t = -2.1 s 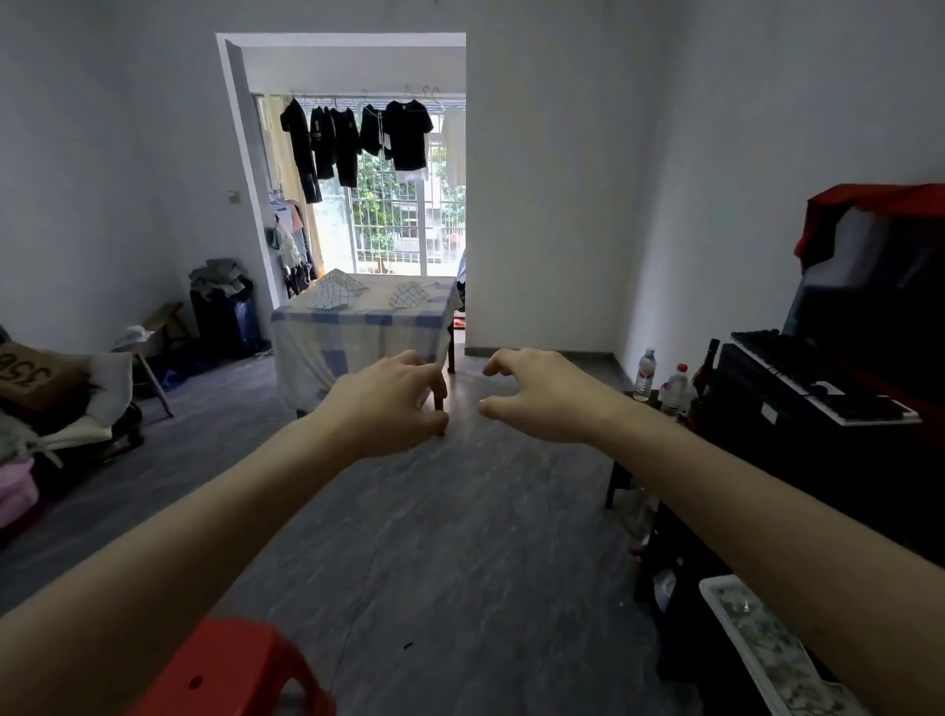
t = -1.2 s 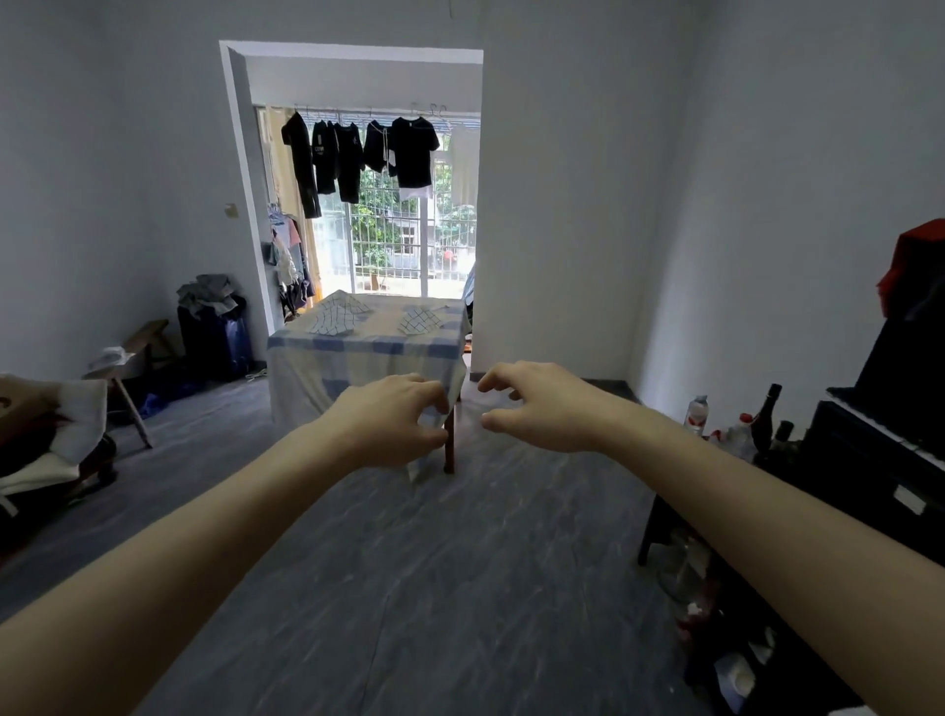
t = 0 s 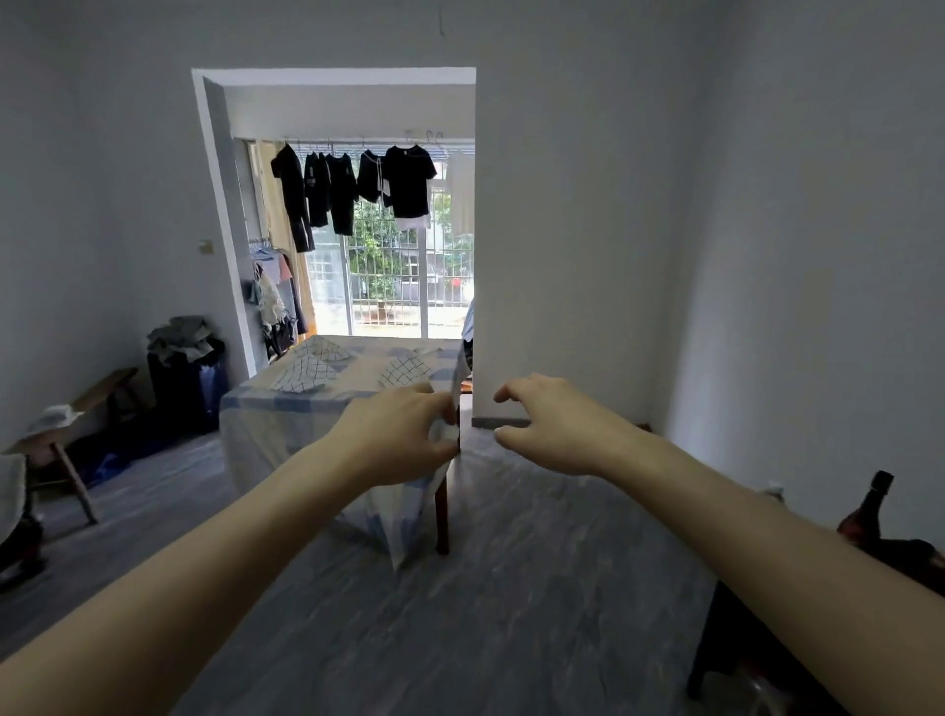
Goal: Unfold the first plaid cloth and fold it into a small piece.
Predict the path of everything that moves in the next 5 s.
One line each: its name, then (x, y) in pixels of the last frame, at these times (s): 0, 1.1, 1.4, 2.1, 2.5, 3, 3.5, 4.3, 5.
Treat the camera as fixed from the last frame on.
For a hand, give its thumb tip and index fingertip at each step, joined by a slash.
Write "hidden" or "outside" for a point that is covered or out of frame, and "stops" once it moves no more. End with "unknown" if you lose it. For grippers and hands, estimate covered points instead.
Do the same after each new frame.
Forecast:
left hand: (470, 431)/(463, 410) (386, 356)/(385, 353) (378, 357)/(377, 356) (391, 326)/(390, 327) (387, 325)/(385, 327) (381, 317)/(380, 320) (384, 358)/(382, 362) (385, 366)/(384, 367) (383, 369)/(385, 374)
right hand: (493, 425)/(488, 389) (409, 347)/(412, 336) (404, 352)/(406, 342) (411, 326)/(410, 321) (415, 331)/(414, 328) (401, 318)/(401, 318) (408, 343)/(410, 345) (419, 354)/(420, 356) (409, 358)/(409, 361)

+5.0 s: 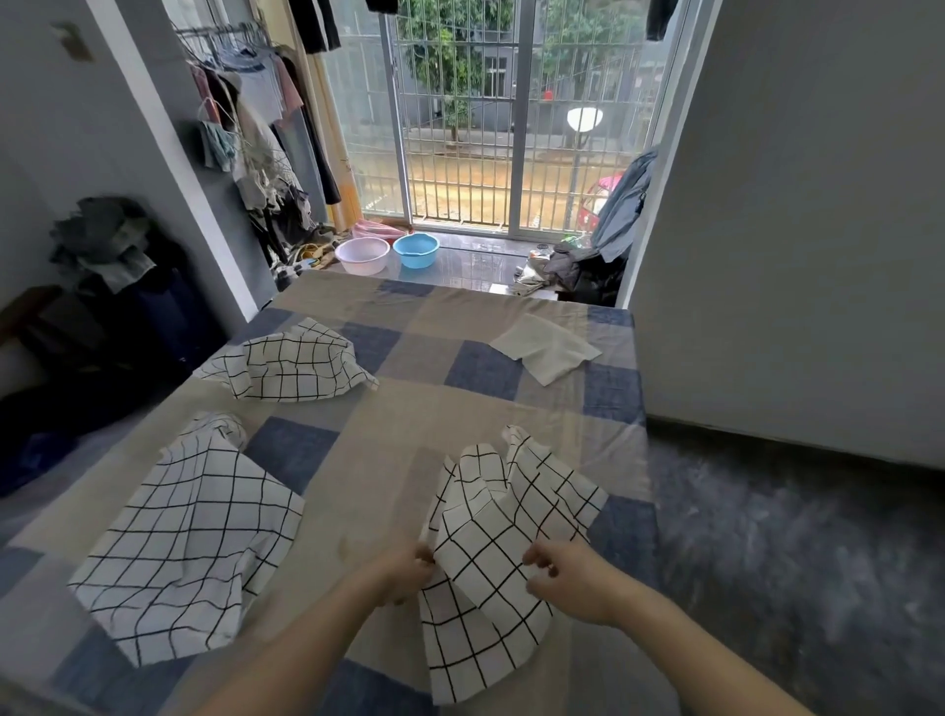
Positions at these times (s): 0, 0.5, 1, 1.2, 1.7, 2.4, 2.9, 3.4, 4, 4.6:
white cloth with black grid pattern: (495, 554) (544, 509) (560, 456) (586, 431) (551, 418) (517, 550) (500, 505) (506, 500) (512, 512) (512, 512)
left hand: (427, 568)/(432, 563) (476, 557)/(509, 539) (489, 469)/(472, 464) (482, 417)/(480, 412) (458, 375)/(469, 366) (422, 437)/(417, 435) (433, 370)/(433, 362) (492, 486)/(497, 454) (490, 517)/(498, 481) (476, 534)/(484, 497)
right hand: (526, 578)/(521, 556) (530, 583)/(516, 572) (633, 446)/(645, 461) (681, 407)/(685, 413) (704, 408)/(691, 429) (614, 460)/(611, 464) (579, 394)/(596, 393) (582, 400)/(600, 414) (560, 576)/(603, 548) (529, 514)/(547, 489)

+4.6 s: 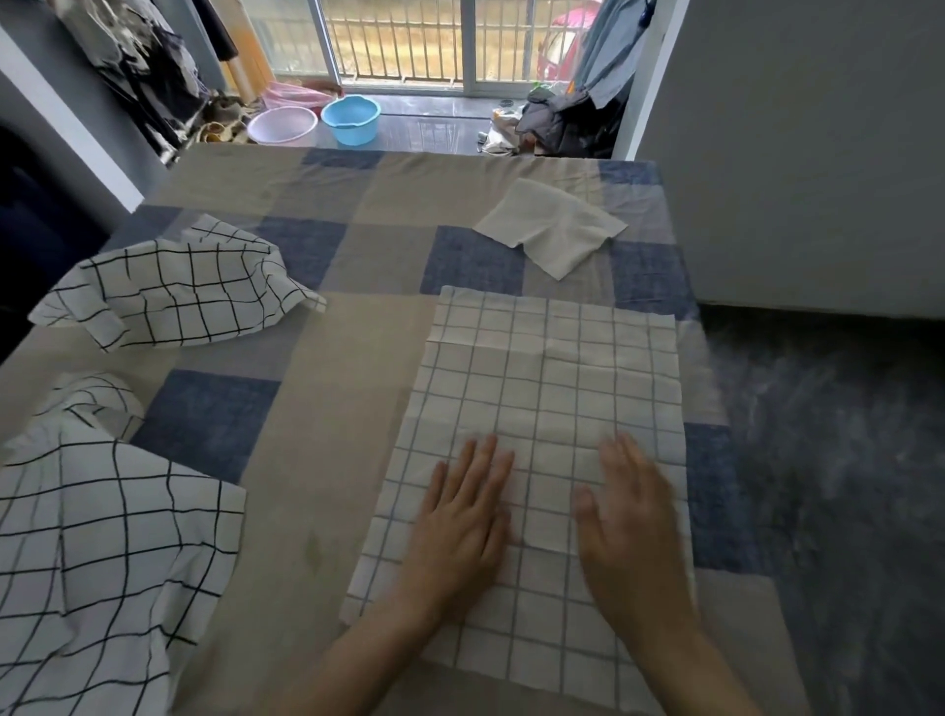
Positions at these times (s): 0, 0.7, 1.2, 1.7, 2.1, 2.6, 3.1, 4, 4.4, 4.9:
white cloth with black grid pattern: (539, 465) (539, 465) (539, 465) (539, 465) (539, 465) (539, 465) (541, 454) (495, 521) (506, 613) (513, 523)
left hand: (502, 508)/(506, 452) (453, 528)/(450, 493) (516, 350)/(518, 315) (513, 348)/(519, 313) (578, 445)/(585, 398) (436, 642)/(450, 555) (376, 620)/(405, 599) (318, 697)/(311, 696) (335, 661)/(309, 677) (393, 428)/(388, 434)
right hand: (586, 484)/(602, 437) (530, 444)/(546, 395) (539, 445)/(573, 405) (565, 358)/(572, 323) (603, 354)/(615, 321) (610, 594)/(619, 535) (476, 715)/(500, 636) outside outside (627, 461)/(622, 446)

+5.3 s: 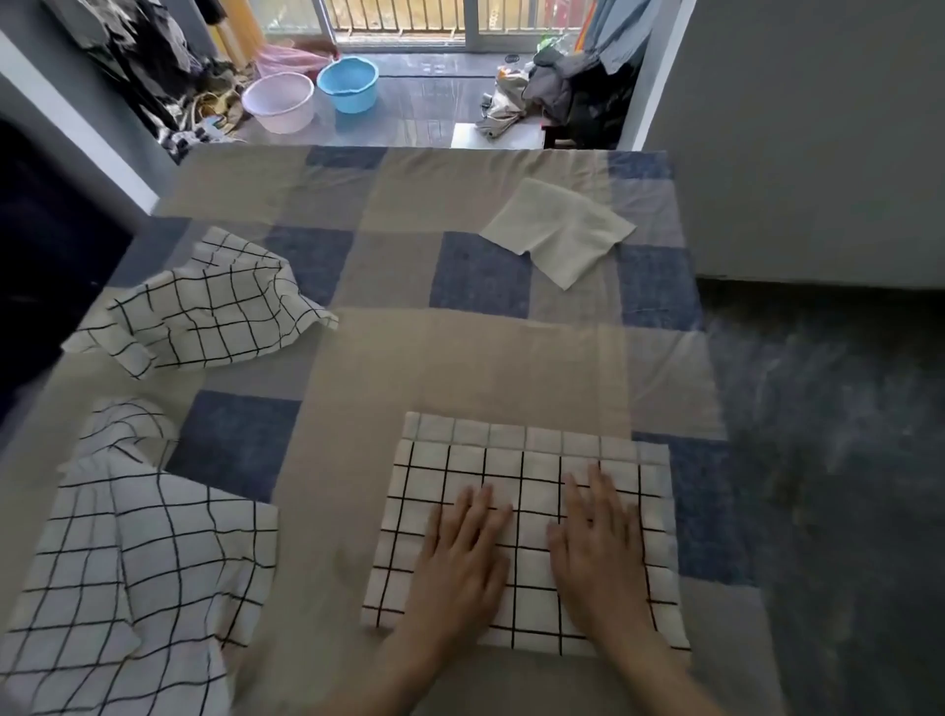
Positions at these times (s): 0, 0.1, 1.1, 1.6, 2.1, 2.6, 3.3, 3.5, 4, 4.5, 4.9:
white cloth with black grid pattern: (529, 531) (528, 531) (527, 523) (527, 523) (527, 523) (527, 523) (527, 523) (527, 523) (521, 524) (531, 682) outside
left hand: (500, 557)/(507, 504) (502, 545)/(505, 491) (515, 524)/(505, 463) (498, 513)/(498, 461) (488, 544)/(497, 492) (502, 577)/(508, 523) (483, 604)/(456, 508) (539, 704)/(547, 618) (544, 709)/(555, 619) (452, 559)/(431, 467) (452, 526)/(446, 501)
right hand: (559, 522)/(572, 477) (556, 523)/(573, 473) (637, 494)/(669, 452) (568, 568)/(592, 513) (596, 578)/(632, 528) (521, 549)/(534, 494) (661, 602)/(691, 557) (641, 635)/(701, 608) (624, 609)/(634, 604) (623, 659)/(614, 597) (666, 710)/(650, 628)

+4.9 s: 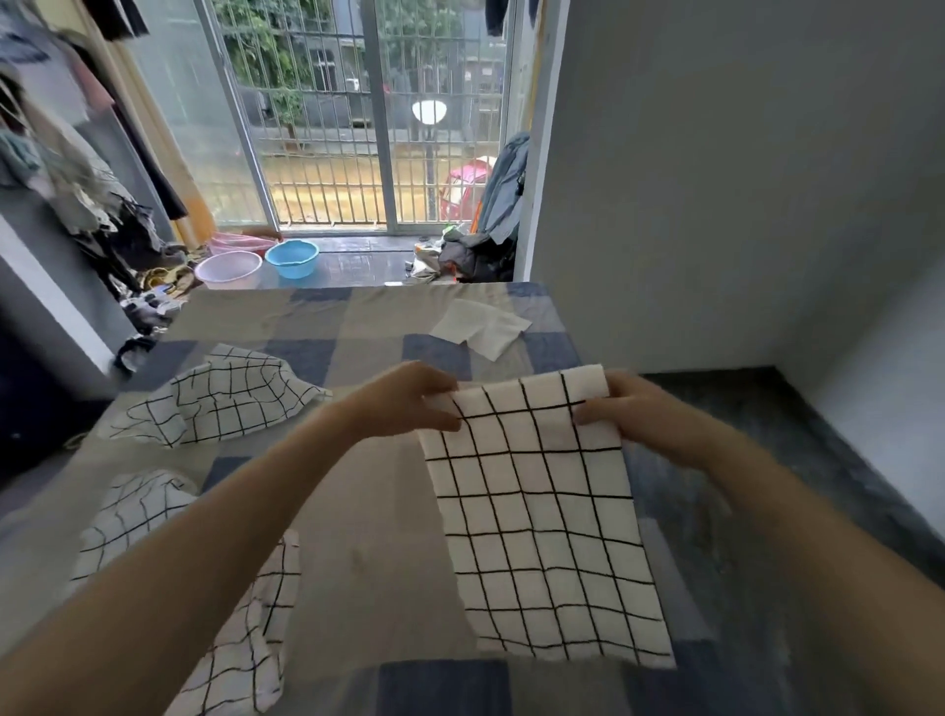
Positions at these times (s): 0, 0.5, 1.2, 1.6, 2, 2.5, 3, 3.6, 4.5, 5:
white cloth with black grid pattern: (543, 517) (504, 386) (505, 558) stops
left hand: (460, 424)/(454, 414) (441, 341)/(434, 342) (464, 664)/(456, 651) (501, 608)/(500, 569) (501, 606)/(485, 537) (483, 584)/(475, 532) (497, 608)/(474, 533) (497, 610)/(475, 536) (498, 609)/(474, 535) (476, 575)/(470, 556)
right hand: (562, 418)/(553, 401) (592, 363)/(602, 362) (603, 634)/(589, 632) (520, 561)/(514, 518) (556, 554)/(568, 519) (513, 591)/(508, 544) (497, 518)/(502, 476) (552, 474)/(556, 445) (603, 642)/(572, 592) (573, 618)/(577, 616)

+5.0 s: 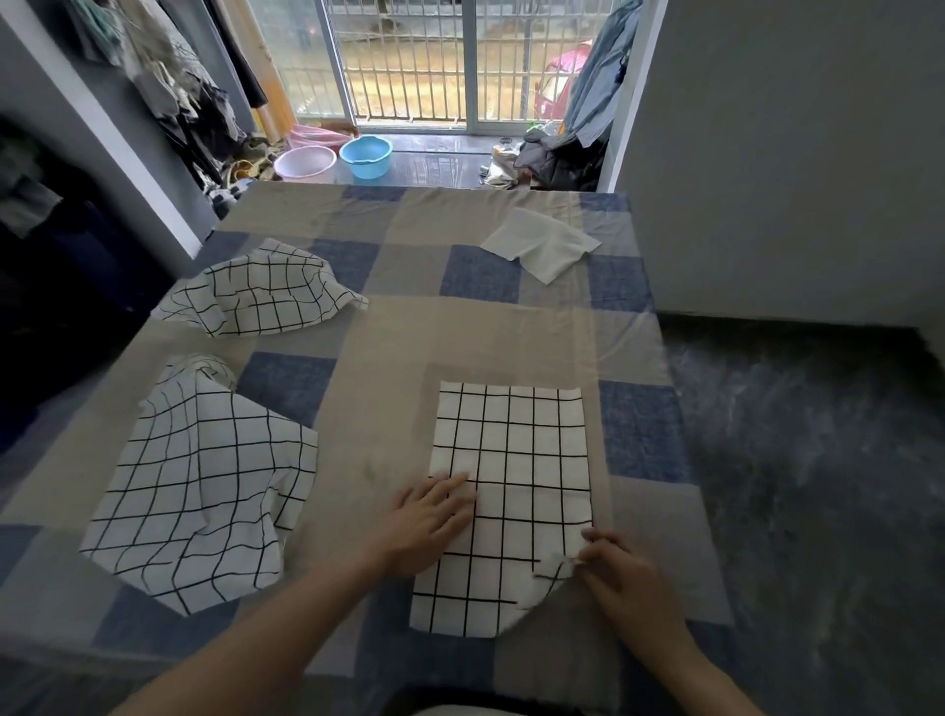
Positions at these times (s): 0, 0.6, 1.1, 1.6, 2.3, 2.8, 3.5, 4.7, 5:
white cloth with black grid pattern: (506, 499) (506, 456) (514, 431) stops
left hand: (474, 512)/(478, 489) (415, 534)/(442, 503) (443, 428)/(442, 440) (444, 428)/(446, 431) (451, 442)/(446, 413) (465, 387)/(454, 395) (454, 397)/(453, 375) (496, 456)/(497, 415) (517, 465)/(523, 426)
right hand: (576, 573)/(579, 574) (582, 454)/(586, 457) (586, 404)/(589, 420) (578, 400)/(585, 415) (579, 417)/(582, 405) (578, 418)/(579, 409) (576, 417)/(580, 401) (548, 428)/(555, 393) (553, 425)/(564, 393)

